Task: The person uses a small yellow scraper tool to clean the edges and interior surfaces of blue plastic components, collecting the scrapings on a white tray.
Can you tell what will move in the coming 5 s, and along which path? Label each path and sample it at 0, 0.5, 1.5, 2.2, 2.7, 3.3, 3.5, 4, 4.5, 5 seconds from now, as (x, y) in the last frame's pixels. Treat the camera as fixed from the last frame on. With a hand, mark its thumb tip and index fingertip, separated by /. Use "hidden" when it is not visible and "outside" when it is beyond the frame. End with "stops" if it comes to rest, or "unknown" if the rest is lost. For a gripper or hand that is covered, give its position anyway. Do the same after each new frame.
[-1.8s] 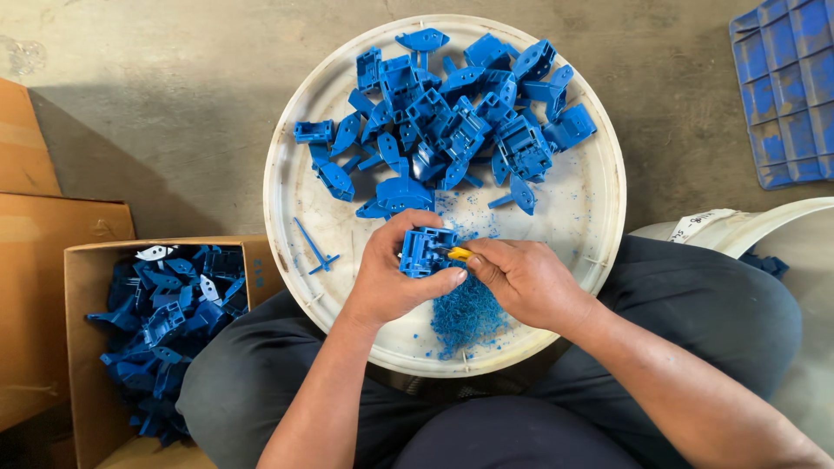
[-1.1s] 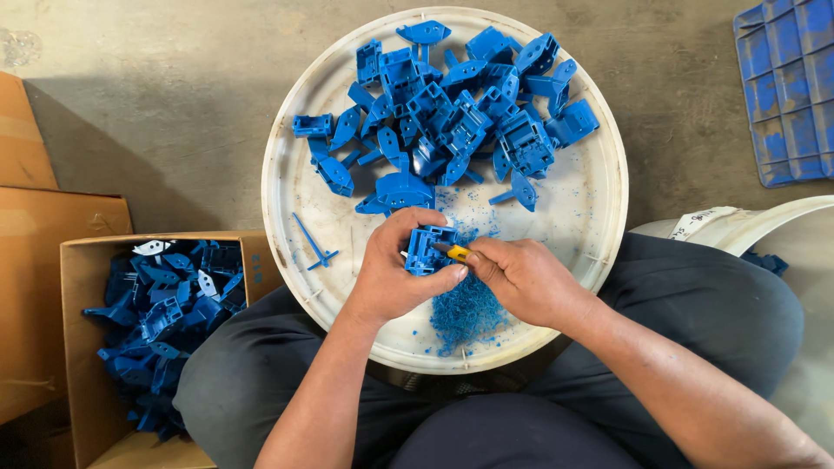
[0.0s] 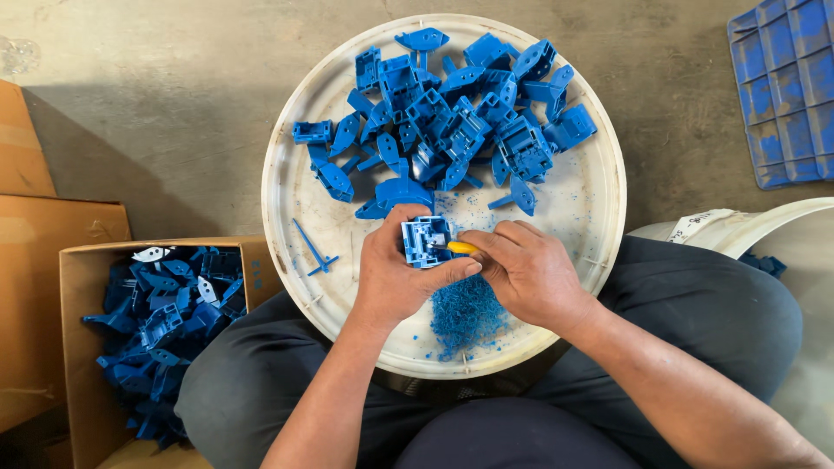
yellow utility knife: (461, 248) (460, 248) (469, 246) (466, 265) (509, 241) (520, 226) (489, 239) (466, 249) (462, 253) (458, 253)
blue plastic housing: (425, 242) (428, 244) (428, 253) (431, 263) (436, 256) (460, 236) (440, 241) (414, 243) (410, 253) (411, 254)
left hand: (476, 266)/(434, 223) (474, 266)/(440, 226) (471, 284)/(447, 236) (468, 295)/(446, 244) (457, 268)/(446, 229) (426, 227)/(406, 187) (438, 225)/(439, 207) (427, 228)/(420, 214) (425, 238)/(411, 225) (428, 240)/(415, 226)
right hand: (478, 263)/(463, 234) (477, 263)/(465, 237) (481, 252)/(480, 253) (476, 275)/(477, 263) (491, 255)/(500, 252) (485, 253)/(485, 218) (474, 260)/(466, 237) (473, 266)/(459, 242) (466, 255)/(465, 257) (464, 257)/(464, 261)

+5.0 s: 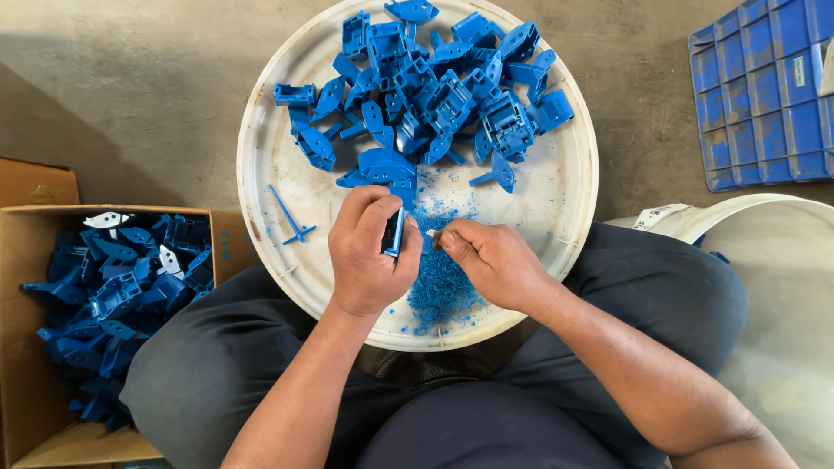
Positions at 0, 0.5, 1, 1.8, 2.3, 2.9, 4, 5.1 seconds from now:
yellow utility knife: (438, 236) (451, 236) (464, 237) (454, 248) (463, 242) (470, 226) (457, 260) (442, 153)
blue plastic housing: (394, 232) (396, 228) (411, 240) (420, 252) (420, 249) (419, 250) (417, 250) hidden
left hand: (411, 219)/(400, 203) (397, 212)/(384, 197) (418, 218)/(405, 202) (427, 232)/(422, 219) (422, 227)/(420, 220) (406, 218)/(408, 222) (403, 217)/(403, 225) (413, 228)/(396, 213)
right hand: (444, 239)/(442, 245) (434, 275)/(426, 268) (440, 258)/(450, 234) (425, 265)/(459, 256) (432, 264)/(456, 247) (433, 264)/(460, 221) (424, 277)/(459, 267) (414, 159)/(430, 143)

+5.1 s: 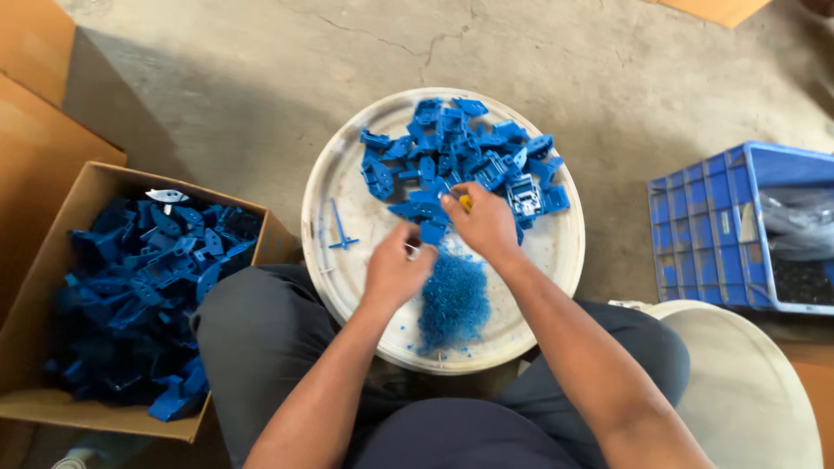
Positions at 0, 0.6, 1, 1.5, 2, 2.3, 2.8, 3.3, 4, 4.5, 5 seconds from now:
yellow utility knife: (464, 201) (505, 264) (491, 334) (481, 292) (469, 297) (466, 297) (464, 314) (461, 322) (478, 292) (473, 292) (467, 295)
blue plastic housing: (429, 208) (442, 229) (460, 285) (450, 298) (449, 302) (447, 302) stops
left hand: (433, 248)/(421, 235) (438, 254)/(416, 216) (460, 275)/(464, 269) (443, 263)/(437, 289) (444, 271)/(440, 269) (442, 270)/(438, 269) (440, 270)/(436, 267) (437, 266)/(435, 267) (441, 272)/(442, 291) (426, 262)/(432, 283) (429, 264)/(437, 285)
right hand: (444, 199)/(455, 192) (492, 226)/(491, 235) (476, 280)/(472, 287) (448, 332)/(469, 285) (436, 341)/(463, 296) (434, 336)/(465, 300) (433, 332)/(467, 321) (434, 326)/(471, 330) (456, 295)/(459, 293) (442, 314)/(469, 296) (436, 316)/(466, 301)

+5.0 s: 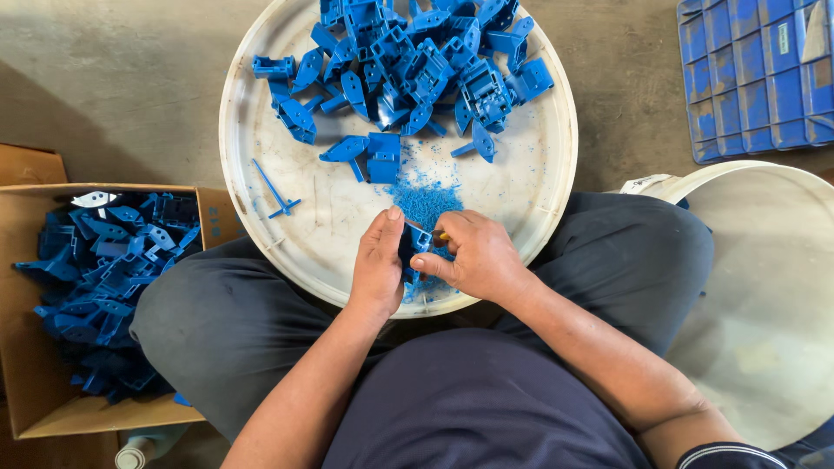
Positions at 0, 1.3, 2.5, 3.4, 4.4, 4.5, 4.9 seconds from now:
right hand: (411, 269)/(443, 242) (410, 267)/(445, 248) (408, 265)/(447, 244) (414, 262)/(440, 263) (411, 263)/(440, 244) (413, 263)/(441, 245) (412, 257)/(440, 253)

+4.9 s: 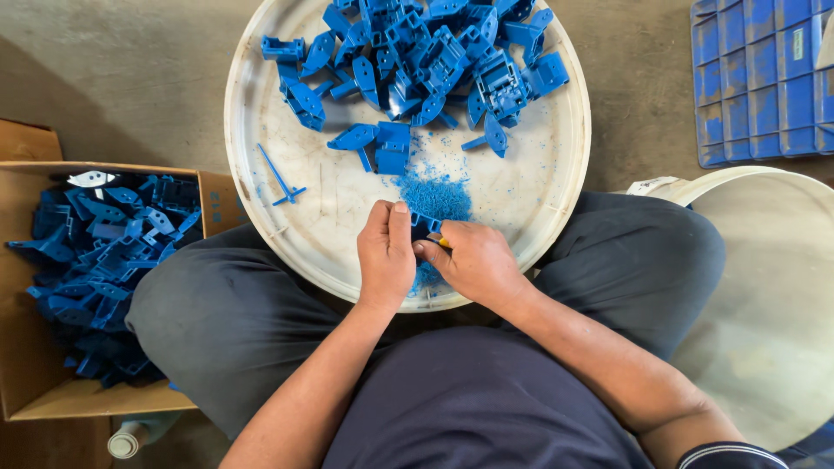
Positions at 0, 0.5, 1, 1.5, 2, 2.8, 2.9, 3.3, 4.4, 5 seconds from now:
blue plastic housing: (425, 228) (413, 231) (417, 222) (416, 221) (405, 229) (418, 236) (416, 234) (413, 234) (418, 235) (420, 239)
left hand: (401, 205)/(405, 228) (416, 211)/(411, 211) (421, 223)/(413, 211) (423, 221)/(414, 211) (412, 201)/(412, 216) (430, 211)/(419, 233) (419, 201)/(412, 227) stops
right hand: (418, 249)/(446, 247) (419, 250)/(445, 234) (418, 249)/(451, 240) (421, 245)/(451, 246) (420, 259)/(448, 234) (423, 267)/(456, 258) (420, 265)/(450, 253) (418, 267)/(444, 232) (419, 262)/(449, 232) (414, 275)/(448, 240)

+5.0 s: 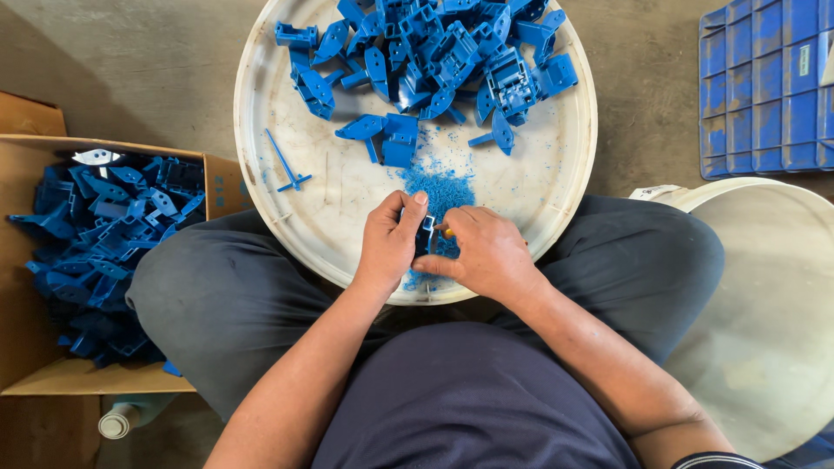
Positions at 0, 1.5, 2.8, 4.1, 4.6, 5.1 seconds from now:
yellow utility knife: (448, 232) (443, 235) (441, 241) (438, 249) (446, 235) (446, 230)
blue plastic housing: (424, 234) (423, 239) (422, 232) (416, 225) (415, 214) (415, 216)
left hand: (421, 197)/(417, 223) (420, 196)/(417, 224) (417, 188)/(413, 217) (401, 179)/(402, 212) (384, 177)/(395, 191) (383, 183)/(393, 188)
right hand: (417, 269)/(452, 237) (414, 272)/(445, 236) (409, 262)/(445, 243) (405, 261)/(446, 253) (411, 251)/(447, 241) (414, 243)/(447, 234)

